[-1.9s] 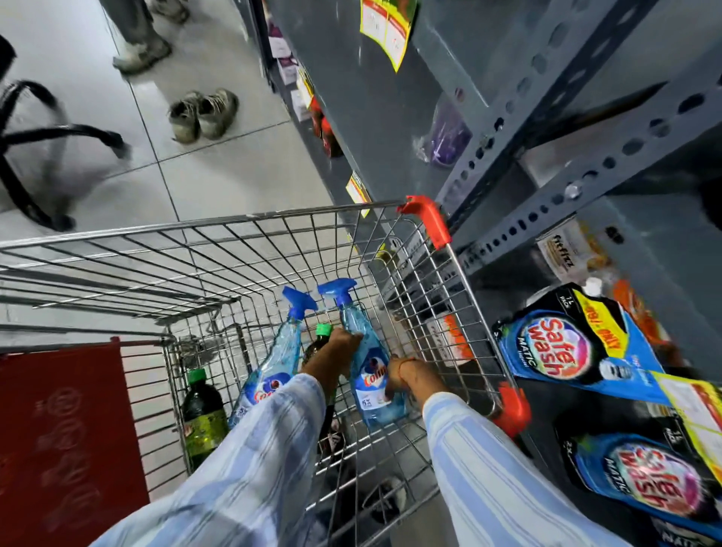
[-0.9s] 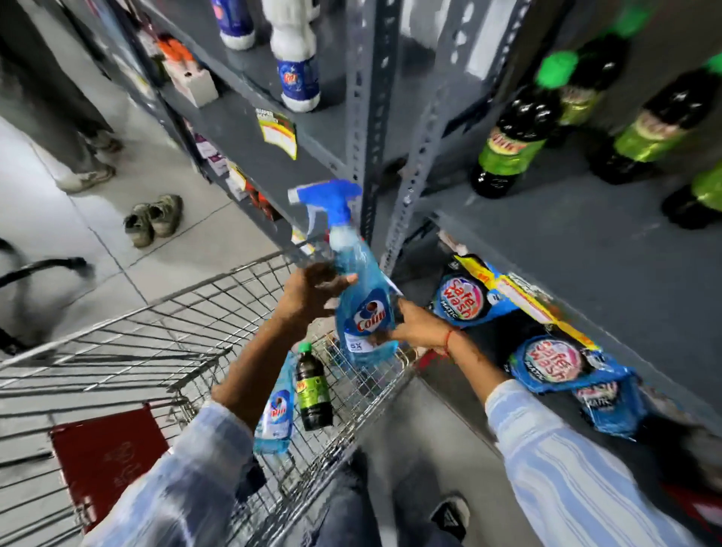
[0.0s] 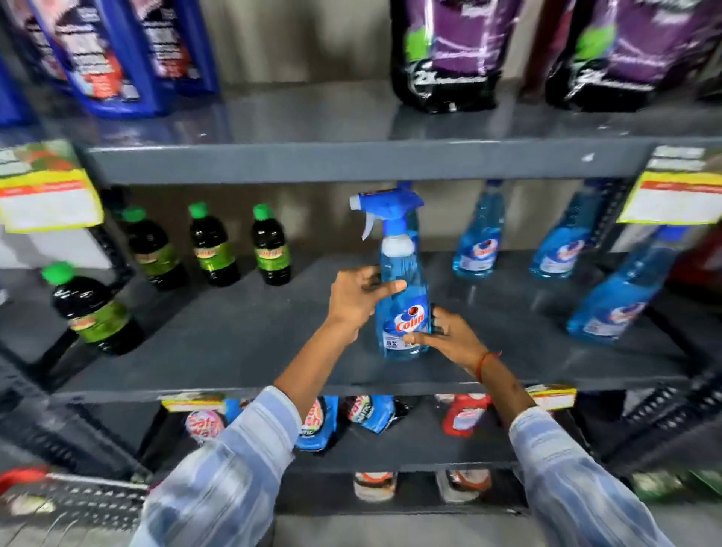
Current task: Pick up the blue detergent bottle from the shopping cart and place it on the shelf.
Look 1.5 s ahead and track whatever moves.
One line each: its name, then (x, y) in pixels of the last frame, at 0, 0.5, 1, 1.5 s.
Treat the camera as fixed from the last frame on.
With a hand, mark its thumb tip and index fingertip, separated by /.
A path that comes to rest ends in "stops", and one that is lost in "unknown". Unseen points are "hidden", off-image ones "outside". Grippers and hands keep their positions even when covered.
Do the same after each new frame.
blue Colin spray bottle: (400, 291) (507, 266) (511, 267) (513, 260)
left hand: (403, 286)/(399, 275) (510, 266)/(498, 254) (517, 264)/(504, 256) (435, 277)/(426, 267)
right hand: (409, 344)/(409, 320) (499, 313)/(502, 294) (498, 310)/(506, 291) (455, 304)/(481, 285)

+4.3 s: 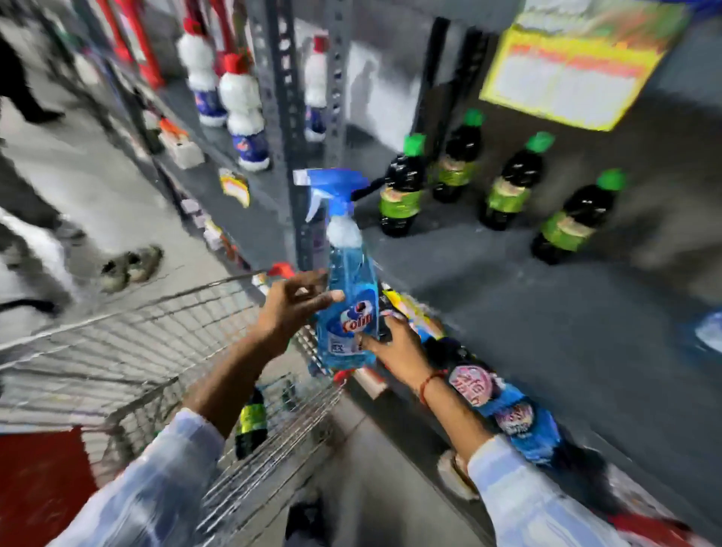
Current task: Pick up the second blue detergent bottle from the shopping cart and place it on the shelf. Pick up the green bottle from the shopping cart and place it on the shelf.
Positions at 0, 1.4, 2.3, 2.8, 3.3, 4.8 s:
blue Colin spray bottle: (346, 288) outside hidden hidden hidden outside
dark Sunny bottle with green cap: (250, 420) (250, 420) (250, 420) (251, 417) (253, 416) (481, 236)
left hand: (347, 300)/(346, 289) outside (228, 367)/(230, 367) (234, 394)/(231, 398) (244, 390)/(241, 394) (485, 230)/(485, 211)
right hand: (360, 336)/(367, 330) outside (260, 377)/(277, 347) (244, 428)/(253, 421) (242, 435)/(260, 425) (449, 268)/(467, 256)

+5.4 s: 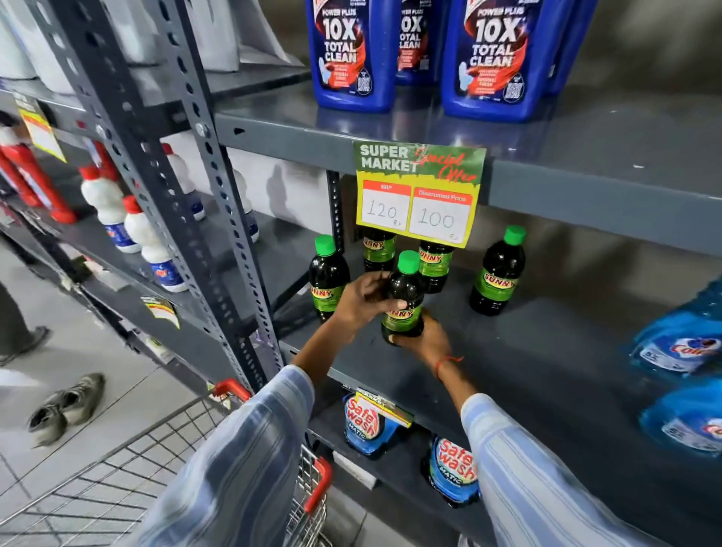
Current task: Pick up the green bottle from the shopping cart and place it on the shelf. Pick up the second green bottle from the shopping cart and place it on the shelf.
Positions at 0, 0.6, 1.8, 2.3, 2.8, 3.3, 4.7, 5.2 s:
dark Sunny bottle with green cap: hidden hidden outside outside outside (248, 420) (468, 314) (462, 315)
left hand: (401, 310)/(388, 281) (317, 371)/(306, 341) outside outside outside (243, 427)/(226, 431) (481, 329)/(463, 301) (659, 371)/(654, 349)
right hand: (389, 337)/(404, 315) (345, 388)/(381, 358) unknown

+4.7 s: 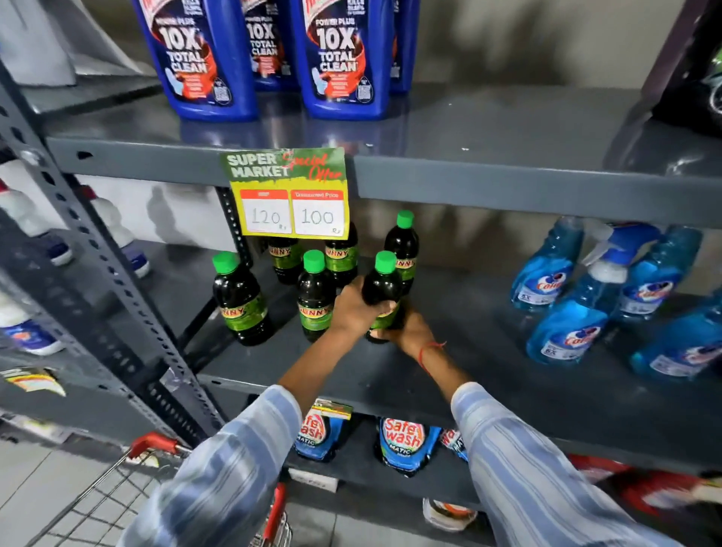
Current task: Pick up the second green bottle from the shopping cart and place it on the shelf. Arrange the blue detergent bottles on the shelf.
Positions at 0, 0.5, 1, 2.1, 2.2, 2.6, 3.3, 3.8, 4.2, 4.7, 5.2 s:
blue Colin spray bottle: (685, 343) (685, 343) (685, 343) (694, 342) (695, 344) (703, 345) (713, 359) stops
blue Colin spray bottle: (578, 310) (578, 310) (578, 310) (578, 310) (578, 310) (578, 310) (572, 307) (570, 320) (570, 321) (570, 322) (589, 334)
left hand: (392, 308)/(373, 287) (524, 307)/(519, 291) (683, 383)/(646, 337) (684, 405)/(651, 367) (687, 408)/(654, 368) (699, 413)/(667, 370) (563, 371)/(534, 331) (556, 383)/(537, 357) (557, 387)/(537, 358) (561, 389)/(541, 361) (528, 380)/(514, 351)
right hand: (374, 336)/(383, 309) (521, 332)/(528, 317) (699, 375)/outside (695, 409)/(701, 380) (695, 412)/(702, 381) (704, 415)/(715, 379) (575, 367)/(587, 340) (570, 387)/(581, 368) (571, 388)/(580, 368) (572, 390)/(580, 368) (584, 379)/(616, 358)

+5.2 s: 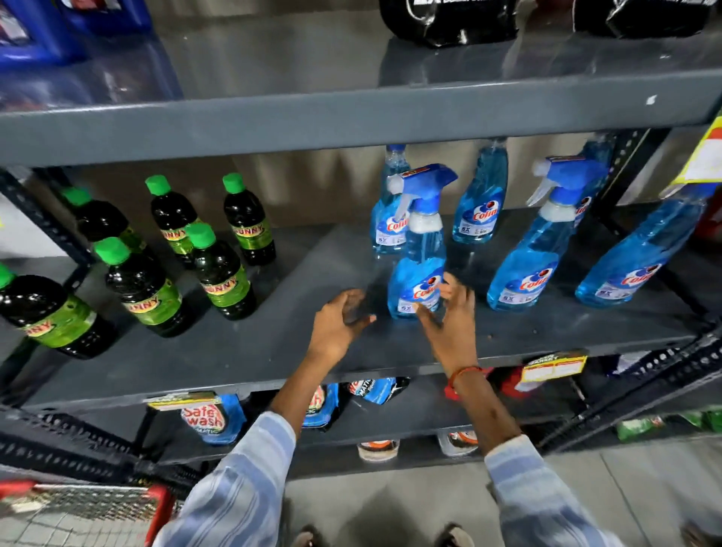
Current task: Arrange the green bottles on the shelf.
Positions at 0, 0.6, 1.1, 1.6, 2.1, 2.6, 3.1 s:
dark Sunny bottle with green cap: (221, 273) (226, 274) (236, 284) (241, 287) (235, 287) stops
left hand: (374, 320)/(363, 296) (234, 329)/(211, 301) (246, 329)/(230, 304) (248, 334)/(230, 304) (194, 342)/(178, 334) (171, 334)/(155, 311) (164, 350)/(150, 319)
right hand: (416, 307)/(442, 281) (234, 318)/(259, 282) (243, 326)/(258, 288) (243, 331)/(260, 291) (219, 342)/(228, 315) (163, 323)/(186, 296) (160, 345)/(179, 310)

